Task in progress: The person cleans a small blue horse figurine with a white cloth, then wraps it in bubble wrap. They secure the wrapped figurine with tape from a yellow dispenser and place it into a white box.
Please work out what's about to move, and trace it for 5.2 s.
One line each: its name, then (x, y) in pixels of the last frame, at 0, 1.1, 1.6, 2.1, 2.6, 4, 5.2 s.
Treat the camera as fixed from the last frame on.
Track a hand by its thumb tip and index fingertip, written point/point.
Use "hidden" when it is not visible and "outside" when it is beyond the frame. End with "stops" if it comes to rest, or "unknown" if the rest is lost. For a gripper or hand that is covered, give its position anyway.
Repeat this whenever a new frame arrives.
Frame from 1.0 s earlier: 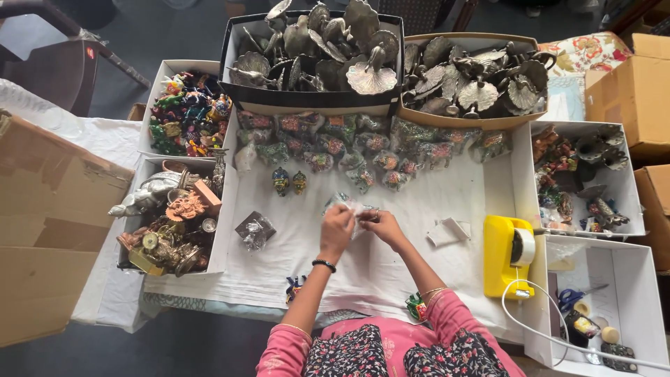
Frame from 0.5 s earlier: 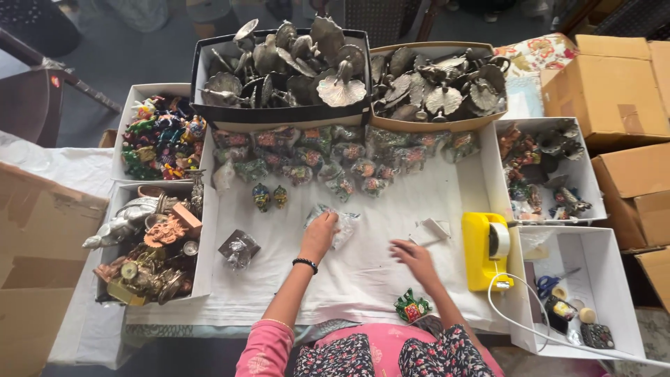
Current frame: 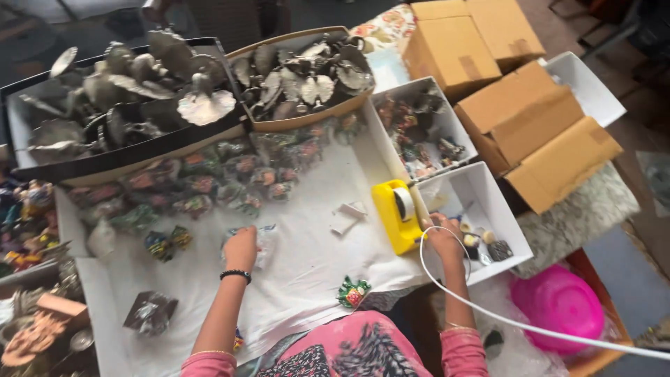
blue horse figurine in bubble wrap: (251, 245) (249, 243) (249, 244) (243, 243) (251, 240) (242, 248) (264, 239)
left hand: (257, 244)/(253, 236) (252, 236)/(253, 232) (254, 238)/(253, 233) (246, 235)/(247, 233) (258, 247)/(254, 235) (254, 250)/(250, 239) (242, 251)/(243, 241)
right hand: (426, 222)/(433, 216) (423, 247)/(438, 238) (418, 248)/(433, 242) (414, 262)/(425, 253) (304, 256)/(308, 245) (256, 247)/(266, 231) (287, 244)/(284, 236)

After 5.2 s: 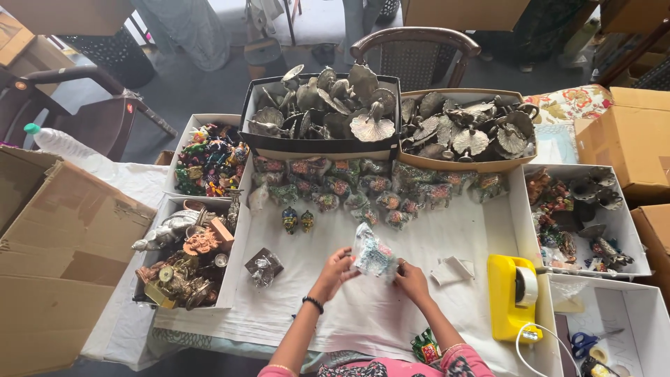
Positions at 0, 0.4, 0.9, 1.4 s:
blue horse figurine in bubble wrap: (374, 257) (373, 271) (379, 281) (446, 224)
left hand: (354, 257)/(356, 249) (350, 275)/(359, 274) (363, 291)/(366, 291) (372, 288)/(372, 284)
right hand: (391, 271)/(391, 263) (395, 273)/(391, 262) (389, 291)/(392, 266) (458, 240)/(461, 221)

